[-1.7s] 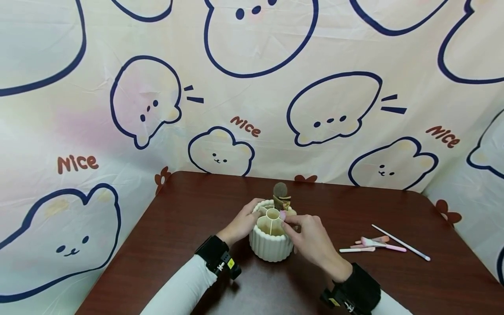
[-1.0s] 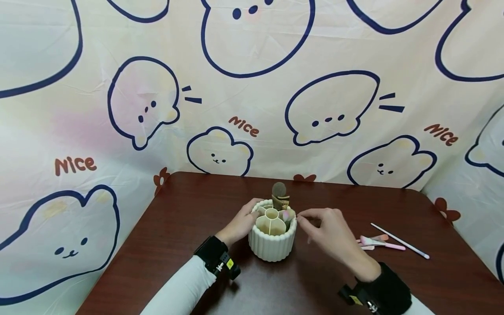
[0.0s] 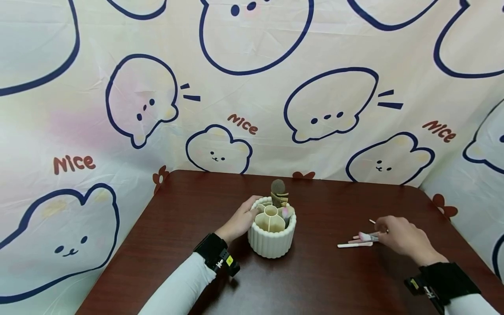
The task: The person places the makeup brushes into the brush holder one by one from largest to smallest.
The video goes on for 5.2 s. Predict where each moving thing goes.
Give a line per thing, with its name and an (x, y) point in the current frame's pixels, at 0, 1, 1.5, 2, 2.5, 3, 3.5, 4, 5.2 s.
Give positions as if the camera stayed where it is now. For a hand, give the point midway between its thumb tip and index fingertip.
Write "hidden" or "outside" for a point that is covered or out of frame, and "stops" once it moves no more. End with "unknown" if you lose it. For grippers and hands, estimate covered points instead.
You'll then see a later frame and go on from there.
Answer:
pink-handled makeup brush with pink-white bristles: (376, 239) (360, 214) (317, 207) (295, 213) (290, 217) (290, 218) (289, 216) (285, 217) (284, 216)
right hand: (384, 233) (361, 218) (322, 211) (299, 216) (296, 222) (295, 222) (294, 221) (299, 222) (383, 218)

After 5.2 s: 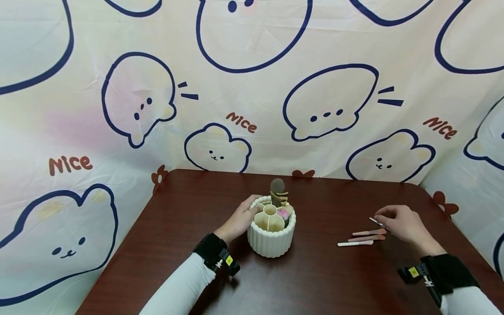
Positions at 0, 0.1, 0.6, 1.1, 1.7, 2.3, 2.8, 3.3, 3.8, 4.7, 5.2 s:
small pink brush with coral bristles: (369, 233) (369, 233) (363, 229) (352, 233) (337, 216) (306, 208) (280, 218) (278, 219) (277, 221) (277, 226) (278, 227)
right hand: (384, 216) (384, 221) (374, 227) (358, 226) (344, 215) (313, 207) (286, 220) (282, 223) (283, 228) (288, 234) (326, 213)

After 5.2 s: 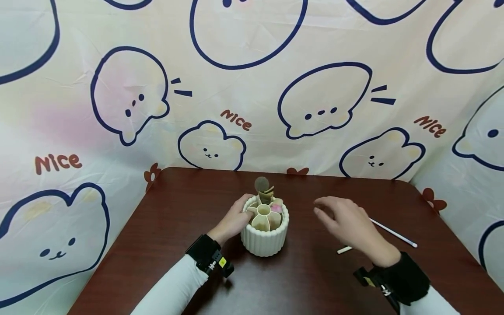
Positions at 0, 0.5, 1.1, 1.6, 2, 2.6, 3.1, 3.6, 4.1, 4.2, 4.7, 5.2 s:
small pink brush with tan bristles: (358, 240) (355, 240) (348, 228) (342, 231) (331, 223) (302, 197) (281, 213) (274, 217) (272, 218) stops
right hand: (321, 210) (369, 236) (360, 229) (351, 224) (337, 219) (310, 197) (288, 213) (282, 222) stops

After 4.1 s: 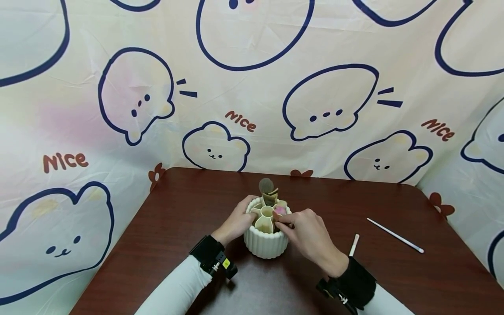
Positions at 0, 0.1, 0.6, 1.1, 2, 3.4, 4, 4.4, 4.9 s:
short white makeup brush: (354, 248) (354, 248) (354, 248) (354, 248) (354, 248) (329, 229) (289, 218) (281, 223) (278, 226)
right hand: (284, 225) (284, 226) (284, 226) (288, 226) (356, 226) (333, 225) (298, 219) (290, 223) (285, 229)

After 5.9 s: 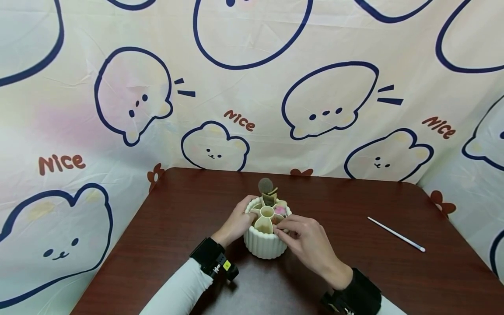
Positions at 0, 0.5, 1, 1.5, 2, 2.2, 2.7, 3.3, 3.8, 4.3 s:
long thin pale blue makeup brush: (396, 234) (396, 234) (396, 234) (396, 234) (398, 234) (400, 234) (389, 239) (360, 244) (313, 211) (291, 225)
right hand: (284, 232) (285, 232) (331, 204) (390, 211) (412, 231) (413, 233) (394, 234) (361, 232) (323, 208) (299, 222)

